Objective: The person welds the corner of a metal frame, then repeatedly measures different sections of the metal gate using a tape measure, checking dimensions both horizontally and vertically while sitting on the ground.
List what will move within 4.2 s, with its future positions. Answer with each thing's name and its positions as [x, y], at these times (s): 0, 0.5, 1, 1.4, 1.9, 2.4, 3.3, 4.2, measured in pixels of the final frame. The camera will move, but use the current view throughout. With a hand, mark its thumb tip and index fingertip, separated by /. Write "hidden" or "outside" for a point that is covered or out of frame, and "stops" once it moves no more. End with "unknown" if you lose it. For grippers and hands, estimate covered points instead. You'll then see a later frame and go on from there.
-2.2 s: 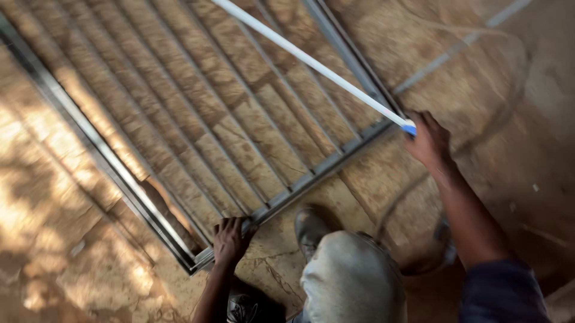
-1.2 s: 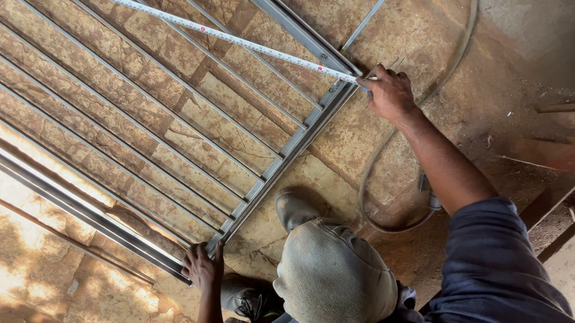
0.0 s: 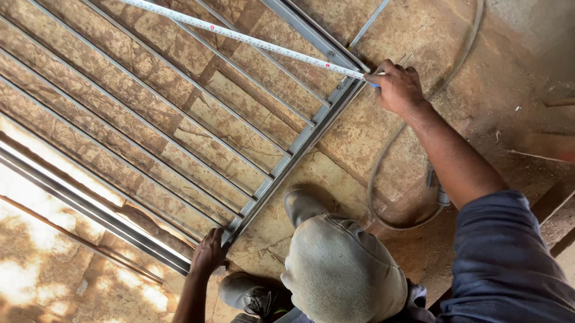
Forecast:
blue tape measure: [376, 80] [378, 74] [387, 82] [391, 84] [390, 83] [351, 112] [277, 166] [304, 160]
left hand: [228, 242]/[222, 229] [228, 240]/[223, 227] [351, 107]/[327, 99] [354, 109]/[328, 98] [346, 115]/[333, 104] [261, 91]/[260, 94] [193, 81]/[207, 79] [245, 88]/[257, 89]
right hand: [378, 92]/[368, 79] [382, 89]/[371, 77] [389, 89]/[378, 79] [390, 93]/[380, 80] [387, 98]/[380, 80] [349, 118]/[347, 93] [276, 169]/[264, 130] [301, 163]/[304, 121]

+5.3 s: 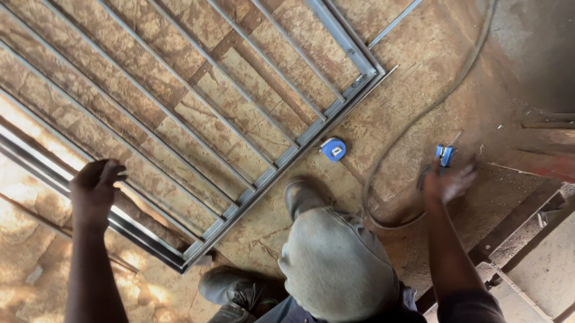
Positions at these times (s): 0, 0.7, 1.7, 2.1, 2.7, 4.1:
blue and black welding electrode holder: [439, 165] [383, 110] [377, 107] [375, 106] [372, 106] [254, 155]
left hand: [113, 161]/[116, 159] [174, 151]/[169, 149] [174, 149]/[172, 149] [170, 151]/[169, 149] [166, 152]/[165, 150] [97, 192]/[89, 189]
right hand: [419, 161]/[446, 156] [369, 134]/[391, 107] [365, 131]/[387, 102] [365, 131]/[385, 102] [364, 131]/[382, 104] [283, 174]/[278, 133]

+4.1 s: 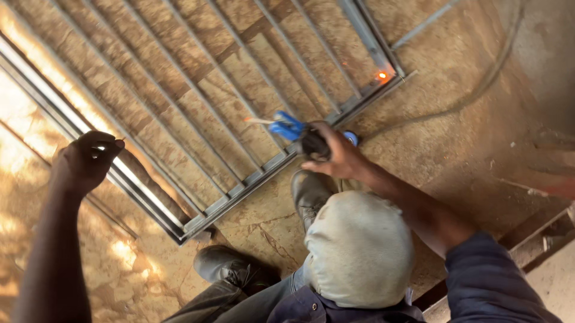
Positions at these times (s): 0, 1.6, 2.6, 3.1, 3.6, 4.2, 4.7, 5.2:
blue and black welding electrode holder: [301, 135] [198, 255] [203, 255] [204, 252] [201, 251] [478, 117] [474, 172] [474, 172]
left hand: [124, 145]/[115, 142] [114, 231]/[103, 229] unknown
right hand: [308, 167]/[310, 126] [242, 246]/[209, 233] [253, 243]/[212, 235] [252, 243]/[214, 231] [247, 243]/[212, 228] [466, 145]/[497, 125] [409, 147]/[440, 128] [347, 151]/[351, 131]

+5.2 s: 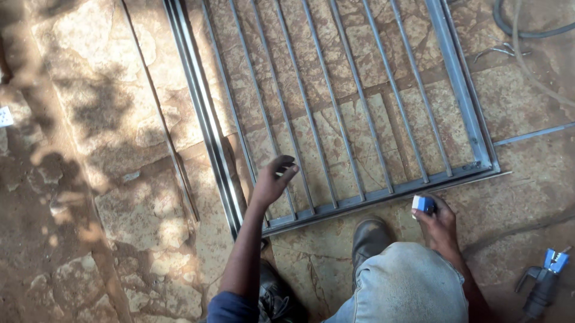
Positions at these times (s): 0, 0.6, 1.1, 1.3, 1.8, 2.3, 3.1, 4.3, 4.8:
blue tape measure: [423, 205] [340, 181] [357, 171] [370, 157] [349, 157] [346, 157] [347, 160] [372, 154] [370, 156]
thin steel rod: [261, 103] [261, 103] [261, 103] [261, 103] [261, 103] [261, 103] [252, 173] [267, 166] [270, 158]
left hand: [298, 168]/[293, 160] [315, 193]/[314, 176] [248, 182]/[243, 180] [256, 192]/[248, 198] [261, 206]/[261, 206] [262, 201]/[259, 204] [296, 214]/[291, 212] [295, 209]/[288, 209] [296, 207]/[287, 207]
right hand: [413, 210]/[420, 195] [331, 182]/[328, 171] [349, 182]/[337, 161] [364, 167]/[353, 160] [351, 169]/[334, 161] [346, 171]/[333, 162] [348, 170]/[337, 165] [373, 163]/[359, 159] [372, 165]/[360, 161]

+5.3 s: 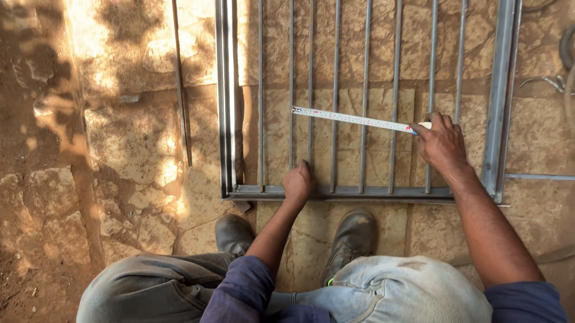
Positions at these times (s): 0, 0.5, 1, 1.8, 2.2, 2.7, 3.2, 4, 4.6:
blue tape measure: [423, 129] [426, 133] [421, 141] [412, 142] [412, 141] [436, 134] [459, 138] [456, 140] [452, 138]
thin steel rod: [311, 85] [311, 69] [319, 93] [319, 115] [317, 126] [326, 103] stops
thin steel rod: [336, 90] [336, 90] [336, 90] [336, 90] [336, 90] [336, 90] [338, 118] [351, 70] [356, 72]
left hand: [310, 172]/[305, 171] [309, 175]/[303, 170] [315, 169]/[310, 167] [320, 169]/[314, 165] [318, 170]/[313, 168] [289, 157]/[287, 155] [331, 174]/[324, 169] [336, 168]/[331, 161] [337, 173]/[335, 167]
right hand: [420, 137]/[412, 126] [428, 145]/[417, 132] [428, 152]/[411, 141] [418, 156]/[403, 144] [414, 153]/[401, 145] [429, 146]/[427, 139] [456, 153]/[449, 143] [460, 158]/[443, 138] [458, 152]/[440, 136]

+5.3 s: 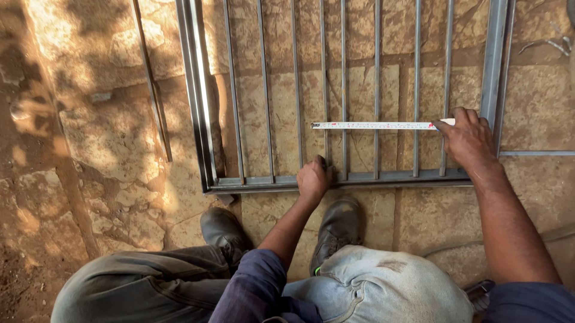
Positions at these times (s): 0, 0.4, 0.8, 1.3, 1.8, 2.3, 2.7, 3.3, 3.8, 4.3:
blue tape measure: [447, 124] [436, 125] [436, 123] [439, 123] [339, 136] [223, 106] [214, 108] [220, 117] [242, 120] [247, 123]
thin steel rod: [324, 85] [327, 100] [331, 100] [336, 100] [413, 63] stops
thin steel rod: [344, 85] [344, 85] [344, 85] [344, 85] [344, 85] [373, 56] [373, 50] [379, 78] [388, 92] [388, 100]
left hand: [333, 167]/[322, 163] [332, 166]/[324, 162] [335, 165]/[329, 157] [337, 164]/[329, 158] [336, 118]/[342, 120] [237, 101]/[235, 104] [228, 105]/[227, 105] [230, 112]/[229, 118] [250, 115]/[245, 124] [252, 118]/[247, 127]
right hand: [450, 137]/[435, 124] [440, 134]/[424, 126] [443, 135]/[424, 127] [442, 137]/[427, 127] [332, 140]/[341, 121] [352, 161]/[365, 159] [359, 156]/[363, 156] [359, 164]/[365, 161] [366, 162]/[372, 160] [367, 161]/[374, 158]

